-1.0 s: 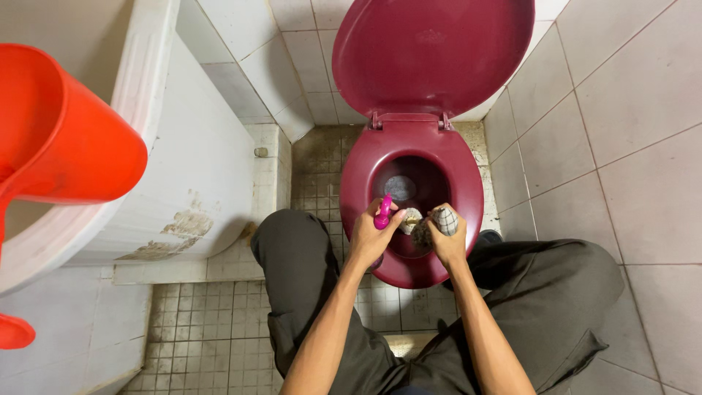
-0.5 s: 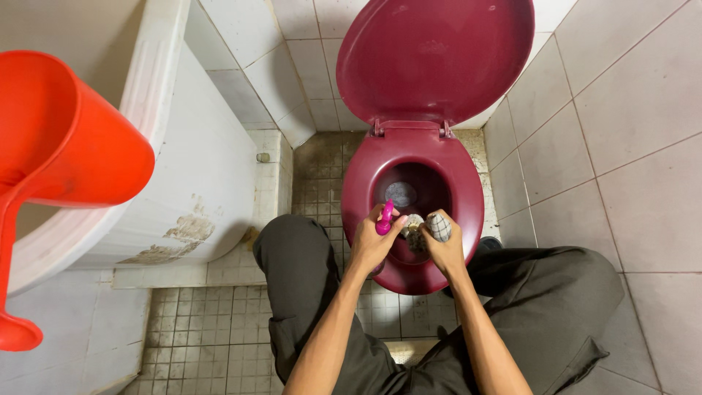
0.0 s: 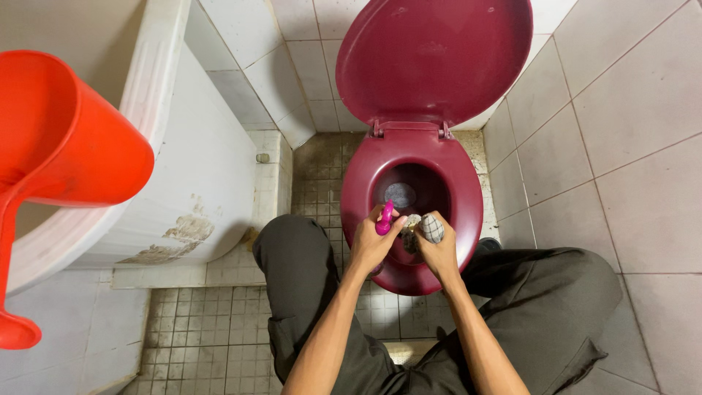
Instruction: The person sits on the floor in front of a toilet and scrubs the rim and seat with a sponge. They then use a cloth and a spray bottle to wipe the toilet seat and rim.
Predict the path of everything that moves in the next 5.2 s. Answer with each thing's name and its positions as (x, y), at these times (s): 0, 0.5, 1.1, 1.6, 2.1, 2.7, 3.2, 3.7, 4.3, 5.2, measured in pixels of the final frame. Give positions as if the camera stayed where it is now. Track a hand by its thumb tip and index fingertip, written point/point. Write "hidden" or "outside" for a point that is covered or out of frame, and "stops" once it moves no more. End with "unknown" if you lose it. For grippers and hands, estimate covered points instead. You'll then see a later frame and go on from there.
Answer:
toilet brush with checkered cloth wrapped around its handle: (423, 230) (426, 234) (421, 236) (425, 230) (424, 229) (425, 235) (420, 239) (421, 238) (416, 236) (432, 242)
right hand: (415, 227)/(420, 229) (420, 231)/(425, 235) (411, 237)/(414, 235) (418, 229)/(424, 232) (415, 226)/(419, 229) (416, 236)/(421, 237) (410, 243)/(414, 236) (414, 242)/(416, 237) (412, 237)/(417, 235) (431, 242)/(437, 243)

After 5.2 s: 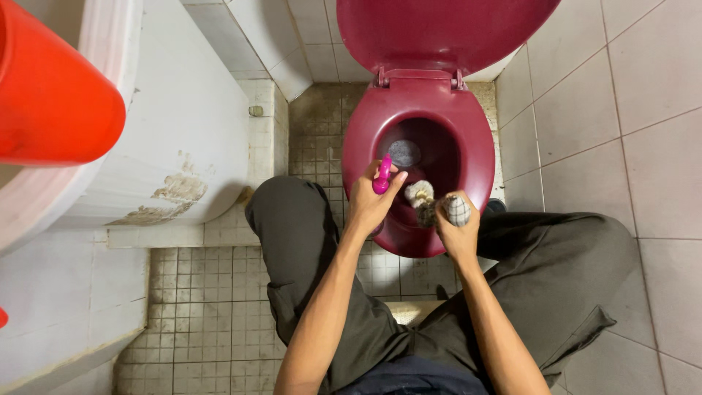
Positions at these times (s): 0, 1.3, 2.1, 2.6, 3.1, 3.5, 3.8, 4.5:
pink spray bottle: (382, 183) (395, 211) (384, 191) (388, 190) (401, 196) stops
toilet brush with checkered cloth wrapped around its handle: (437, 206) (472, 200) (470, 200) (465, 201) stops
left hand: (404, 176)/(393, 173) (411, 199)/(402, 211) (394, 183)/(392, 199) (399, 181)/(390, 191) (412, 190)/(405, 189) (410, 190)/(400, 187) (408, 191)/(399, 180) (414, 196)/(404, 188)
right hand: (436, 206)/(442, 207) (489, 197)/(498, 196) (488, 196)/(497, 194) stops

